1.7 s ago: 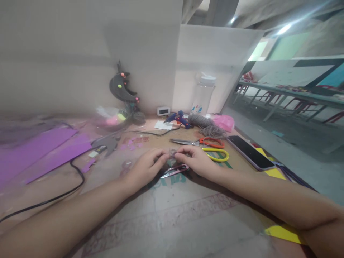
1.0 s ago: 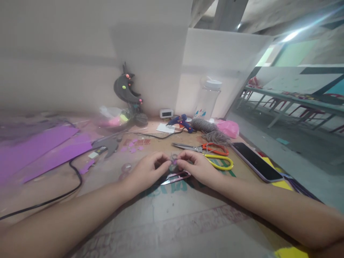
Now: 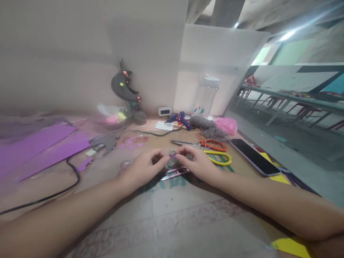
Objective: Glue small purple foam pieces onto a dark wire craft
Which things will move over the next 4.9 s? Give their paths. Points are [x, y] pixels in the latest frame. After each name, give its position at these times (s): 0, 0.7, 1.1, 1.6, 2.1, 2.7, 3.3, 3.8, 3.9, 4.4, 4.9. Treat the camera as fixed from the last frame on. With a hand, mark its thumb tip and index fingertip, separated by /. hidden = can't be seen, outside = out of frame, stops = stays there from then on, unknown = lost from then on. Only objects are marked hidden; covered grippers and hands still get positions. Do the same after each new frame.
small purple foam piece: [173, 156] [169, 154] [173, 159] [172, 155] [171, 156] [169, 154] [169, 154] [169, 152] [167, 152] stops
blue hot glue gun: [179, 119] [179, 119] [179, 119] [179, 119] [179, 119] [179, 119] [184, 115] [204, 142] [203, 148] [195, 156] [194, 157]
left hand: [169, 157]/[166, 166] [168, 155]/[169, 164] [171, 160]/[169, 168] [171, 158]/[169, 165] [170, 156]/[169, 163] [168, 154]/[166, 161] [168, 154]/[166, 160] [166, 152]/[163, 158] [166, 152]/[163, 158] [164, 149]/[159, 156] [164, 149]/[159, 157]
right hand: [174, 156]/[176, 158] [176, 158]/[174, 157] [173, 157]/[173, 159] [174, 154]/[176, 157] [174, 155]/[174, 158] [187, 129]/[186, 120] [186, 122]/[186, 119] [193, 146]/[194, 146] [193, 153]/[195, 154] [189, 161]/[194, 161] [187, 163]/[194, 162]

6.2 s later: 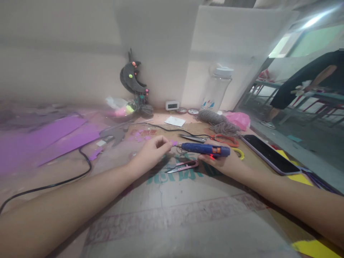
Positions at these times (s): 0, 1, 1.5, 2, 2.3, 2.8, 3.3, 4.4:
blue hot glue gun: [206, 150] [206, 149] [206, 149] [205, 149] [206, 150] [204, 149] [215, 130] [182, 111]
right hand: [196, 156]/[205, 156] [198, 154]/[206, 155] [197, 154]/[205, 155] [196, 155]/[205, 155] [196, 155]/[205, 155] [196, 154]/[204, 154] [208, 134]/[208, 137] [182, 113]/[182, 113]

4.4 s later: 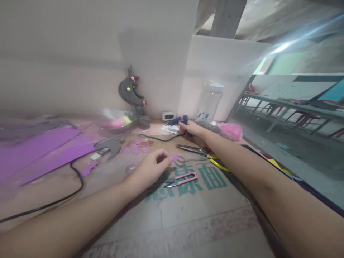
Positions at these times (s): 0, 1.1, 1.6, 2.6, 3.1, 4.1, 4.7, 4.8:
small purple foam piece: [175, 158] [173, 154] [176, 158] [164, 144] [165, 146] [177, 157] [179, 160] [174, 155]
short gray yarn strand: [184, 161] [180, 161] [182, 163] [178, 153] [178, 153] [180, 168] [184, 163] [184, 160]
pink thread snips: [183, 179] [183, 179] [183, 179] [188, 143] [185, 152] stops
left hand: [173, 157]/[169, 164] [174, 154]/[171, 160] [177, 156]/[173, 162] [166, 145]/[164, 150] [166, 146]/[165, 151] [176, 158]/[175, 161] [177, 161]/[176, 166] [174, 156]/[172, 160]
right hand: [178, 123]/[179, 124] [182, 164]/[183, 166] [185, 158]/[185, 160] [192, 144]/[194, 148] [187, 182]/[173, 172] [180, 168]/[176, 148] [186, 158]/[184, 159] [188, 155]/[185, 157]

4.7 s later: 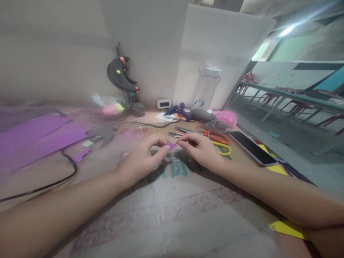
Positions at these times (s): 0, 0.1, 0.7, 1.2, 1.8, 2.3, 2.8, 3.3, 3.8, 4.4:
short gray yarn strand: [177, 148] [178, 145] [176, 149] [174, 152] [174, 154] [174, 155] [175, 151] stops
left hand: [169, 146]/[168, 151] [167, 141]/[165, 146] [169, 144]/[166, 151] [169, 147]/[168, 152] [170, 149]/[169, 155] [173, 150]/[169, 160] stops
right hand: [179, 143]/[177, 145] [181, 141]/[178, 143] [178, 146]/[178, 148] [176, 152]/[176, 153] [175, 148]/[175, 152] [175, 148]/[176, 154] [176, 149]/[176, 149] [175, 148]/[175, 150] [176, 146]/[177, 150] [177, 149]/[177, 150]

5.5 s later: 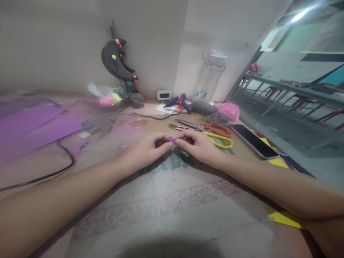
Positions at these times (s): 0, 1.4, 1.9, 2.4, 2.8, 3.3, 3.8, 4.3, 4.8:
left hand: [174, 143]/[170, 149] [174, 141]/[172, 146] [173, 140]/[171, 145] [173, 142]/[171, 148] [173, 140]/[171, 146] [172, 136]/[169, 144] stops
right hand: [175, 141]/[176, 145] [175, 141]/[176, 144] [174, 142]/[174, 140] [175, 143]/[175, 143] [174, 144]/[174, 142] [187, 130]/[182, 126] [184, 136]/[182, 136] [185, 131]/[182, 130] [185, 151]/[174, 149]

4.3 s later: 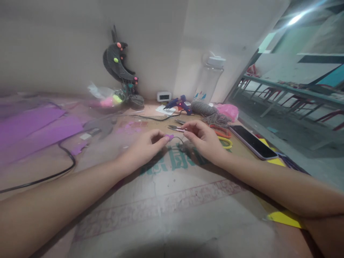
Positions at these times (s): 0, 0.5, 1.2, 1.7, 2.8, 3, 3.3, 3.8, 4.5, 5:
short gray yarn strand: [179, 140] [177, 140] [178, 140] [178, 141] [174, 143] [175, 142] [175, 142] [172, 142] [173, 143] [175, 142]
left hand: [172, 137]/[168, 145] [171, 137]/[168, 145] [172, 138]/[168, 146] [173, 137]/[170, 142] [170, 137]/[167, 143] [168, 134]/[167, 141] stops
right hand: [185, 133]/[182, 131] [185, 152]/[175, 150] [184, 151]/[180, 150] [180, 146]/[181, 147] [178, 140]/[177, 142] [188, 123]/[189, 128] [210, 104]/[207, 116] [181, 151]/[167, 143] [188, 151]/[181, 145] [207, 193]/[211, 197]

